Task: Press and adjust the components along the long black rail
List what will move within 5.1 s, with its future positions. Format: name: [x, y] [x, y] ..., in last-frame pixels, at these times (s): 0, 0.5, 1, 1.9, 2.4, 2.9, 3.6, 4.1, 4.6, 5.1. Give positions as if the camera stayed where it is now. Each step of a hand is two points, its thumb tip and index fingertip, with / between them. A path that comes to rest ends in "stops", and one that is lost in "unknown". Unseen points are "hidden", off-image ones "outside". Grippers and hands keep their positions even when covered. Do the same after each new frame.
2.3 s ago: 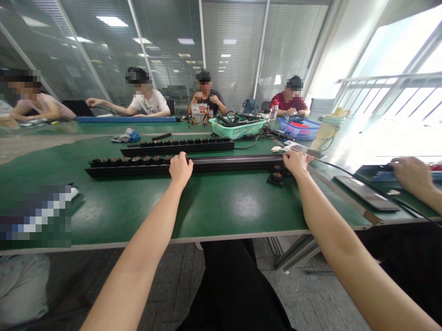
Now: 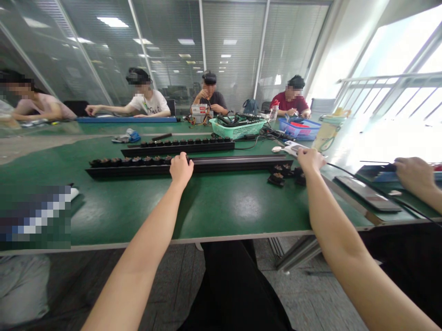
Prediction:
small black socket module: [305, 154] [311, 144] [298, 181] [294, 186] stops
left hand: [190, 161]/[186, 155] [190, 161]/[186, 156] [190, 161]/[186, 156] [189, 161]/[187, 157] [185, 159]/[187, 157] [181, 159]/[185, 161] [173, 162]/[177, 160] stops
right hand: [300, 149]/[300, 153] [306, 139]/[304, 145] [288, 178]/[289, 181] [228, 156]/[230, 159] [193, 163]/[192, 158] [184, 160]/[186, 160] [184, 162]/[188, 161] [184, 162]/[188, 160] [187, 162]/[189, 161] [188, 162]/[190, 162]

